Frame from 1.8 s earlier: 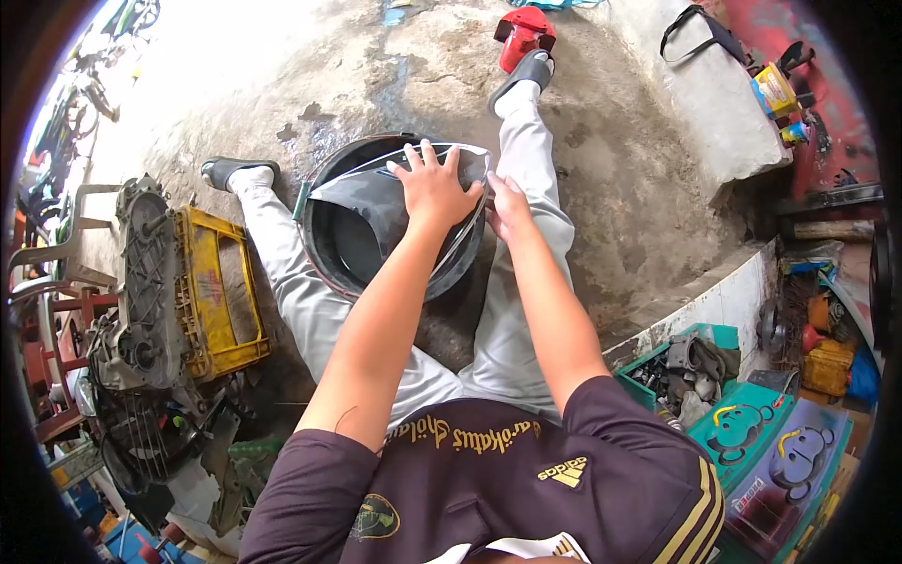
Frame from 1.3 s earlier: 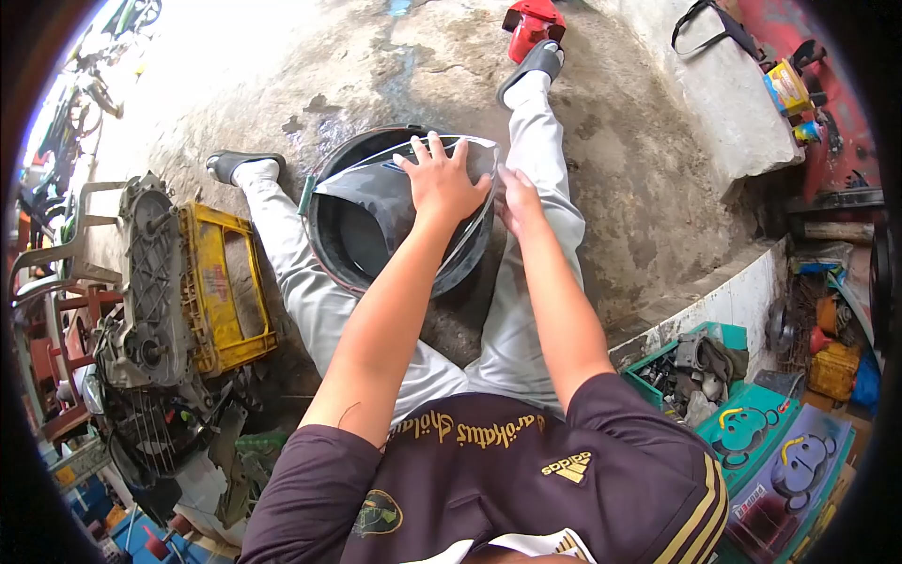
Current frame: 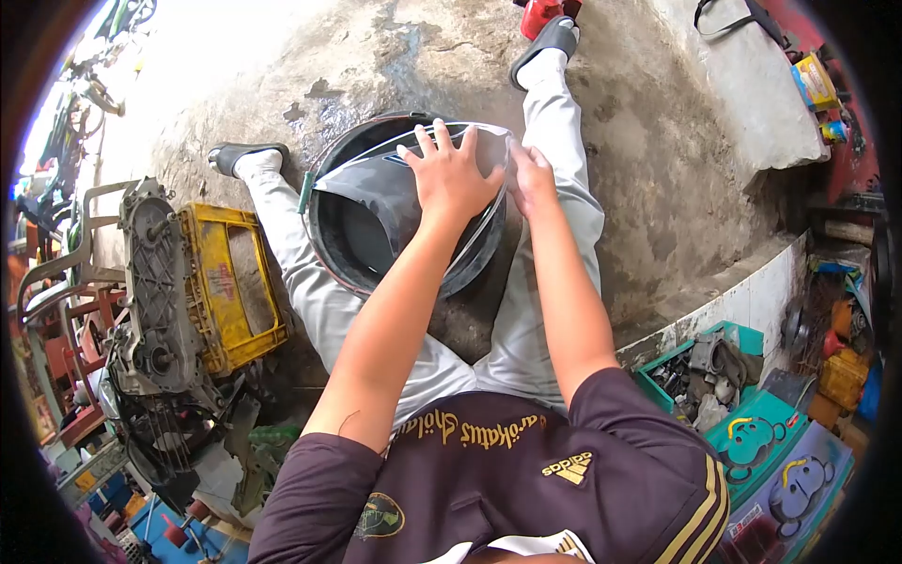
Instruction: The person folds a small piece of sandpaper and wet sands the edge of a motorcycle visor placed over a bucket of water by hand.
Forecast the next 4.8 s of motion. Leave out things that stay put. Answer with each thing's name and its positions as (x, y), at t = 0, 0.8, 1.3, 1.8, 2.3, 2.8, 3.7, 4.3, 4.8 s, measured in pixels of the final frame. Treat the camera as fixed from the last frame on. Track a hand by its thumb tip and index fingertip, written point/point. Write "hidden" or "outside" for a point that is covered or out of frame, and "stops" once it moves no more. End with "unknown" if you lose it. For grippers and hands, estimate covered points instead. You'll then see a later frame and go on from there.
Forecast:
small folded piece of sandpaper: (512, 145) (513, 156) (514, 149) (538, 152) (520, 140) stops
right hand: (512, 140)/(514, 154) (509, 146)/(513, 161) (509, 142)/(515, 157) (534, 143)/(530, 146) (519, 140)/(517, 138) stops

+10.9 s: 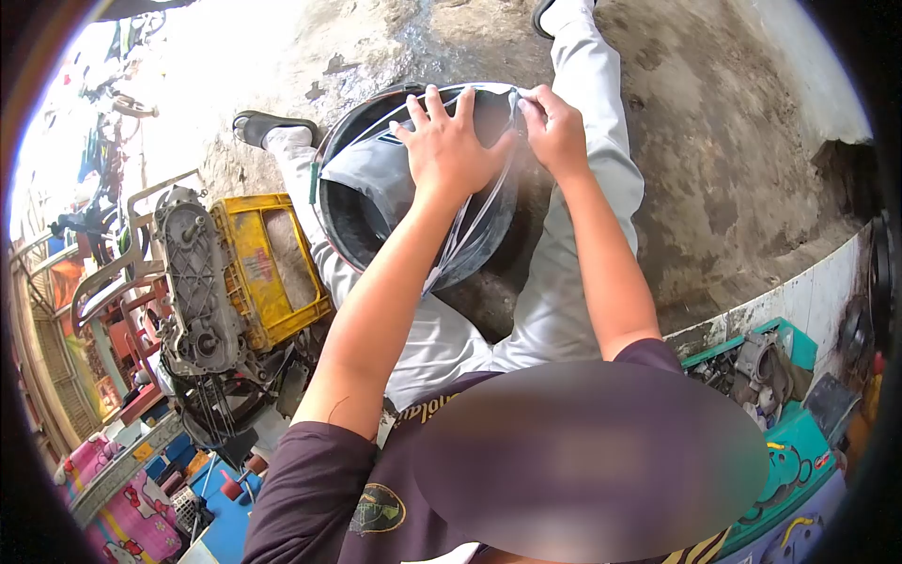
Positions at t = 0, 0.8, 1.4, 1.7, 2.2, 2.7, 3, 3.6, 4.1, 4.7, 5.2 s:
small folded piece of sandpaper: (521, 96) (522, 99) (520, 102) (520, 102) (520, 99) (520, 95) (528, 129) (521, 170) hidden hidden hidden
right hand: (523, 103)/(523, 99) (526, 103)/(526, 100) (521, 102)/(523, 100) (524, 104)/(524, 101) (525, 105)/(525, 100) (521, 101)/(521, 96) (527, 135)/(526, 125) (510, 174)/(509, 162) (478, 121)/(471, 97) (519, 109)/(515, 93) (556, 99)/(547, 89)

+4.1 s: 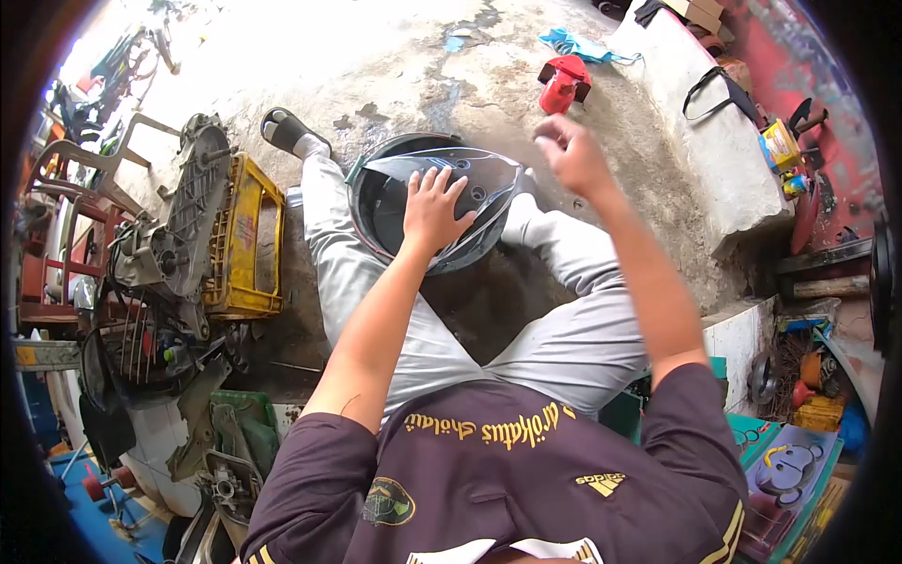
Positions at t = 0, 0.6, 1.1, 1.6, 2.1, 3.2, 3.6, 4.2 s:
left hand: (472, 213)/(463, 178) (474, 212)/(464, 176) (474, 212)/(465, 177) (476, 212)/(470, 172) (458, 219)/(474, 177) (463, 222)/(481, 175) stops
right hand: (539, 142)/(537, 133) (549, 150)/(547, 144) (562, 154)/(558, 149) (566, 159)/(560, 154) (551, 180)/(547, 176) (530, 178)/(525, 173) stops

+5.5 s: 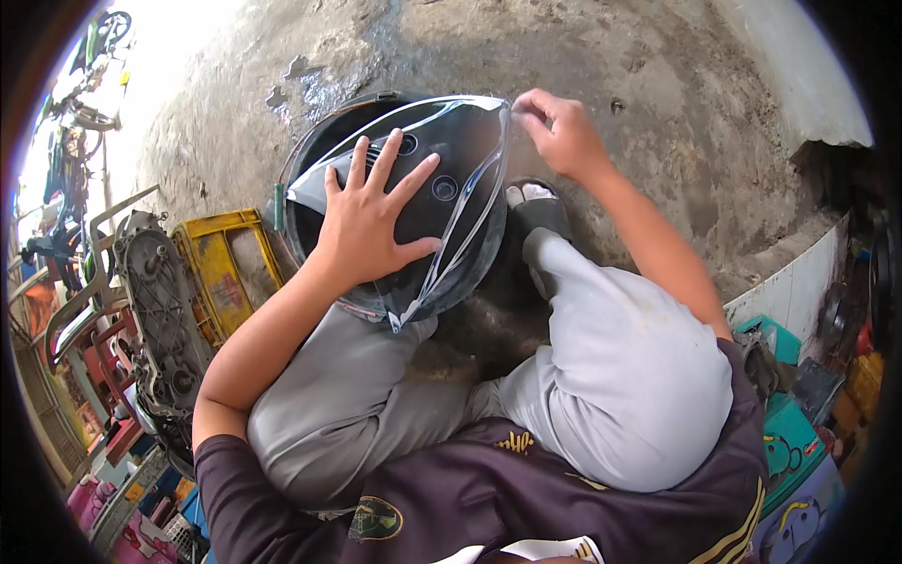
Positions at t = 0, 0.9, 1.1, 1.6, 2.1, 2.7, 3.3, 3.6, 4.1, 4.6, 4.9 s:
dark motorcycle visor: (419, 196) (416, 197) (416, 198) (416, 197) hidden hidden (413, 199) (397, 212) (391, 225) (391, 221) (361, 274)
small folded piece of sandpaper: (516, 111) (515, 110) (514, 113) (516, 113) (514, 104) (515, 128) (536, 133) (547, 116) (522, 311) (545, 304) (550, 299)
right hand: (518, 117)/(515, 110) (518, 111)/(513, 104) (520, 115)/(515, 108) (516, 115)/(514, 108) (517, 110)/(511, 101) (523, 129)/(517, 119) (535, 140)/(532, 133) (547, 120)/(544, 110) (534, 321)/(513, 286) (555, 318)/(551, 298) (560, 313)/(558, 291)

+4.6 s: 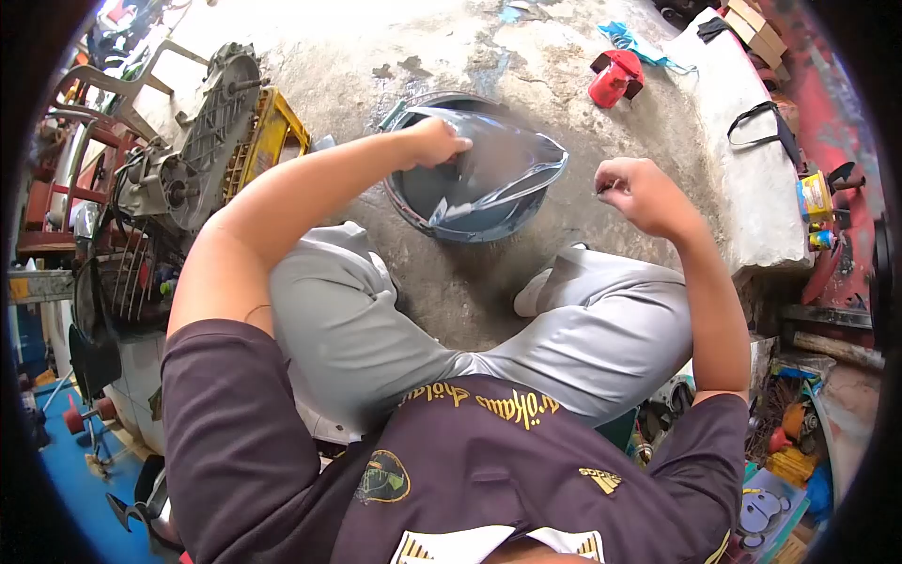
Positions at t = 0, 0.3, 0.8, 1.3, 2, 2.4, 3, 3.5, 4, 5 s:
dark motorcycle visor: (488, 162) (486, 160) (457, 128) (427, 161) (446, 161) (445, 161) (444, 160) (442, 136) (458, 126) (460, 133)
small folded piece of sandpaper: (602, 190) (603, 191) (585, 178) (537, 176) hidden hidden hidden (536, 109) (583, 130) (609, 143)
left hand: (471, 148)/(454, 161) (487, 139)/(472, 153) (454, 102)/(440, 112) (430, 152)/(426, 131) (416, 205)/(437, 180) (422, 199)/(448, 175) (423, 188)/(439, 155) (435, 152)/(435, 139) (428, 140)/(429, 135) (436, 109)/(413, 58)
right hand: (605, 198)/(604, 190) (607, 197)/(607, 189) (588, 183)/(590, 178) (546, 184)/(537, 177) (479, 201)/(482, 197) (492, 192)/(491, 185) (484, 200)/(484, 201) (532, 110)/(536, 107) (585, 135)/(585, 130) (612, 145)/(614, 139)

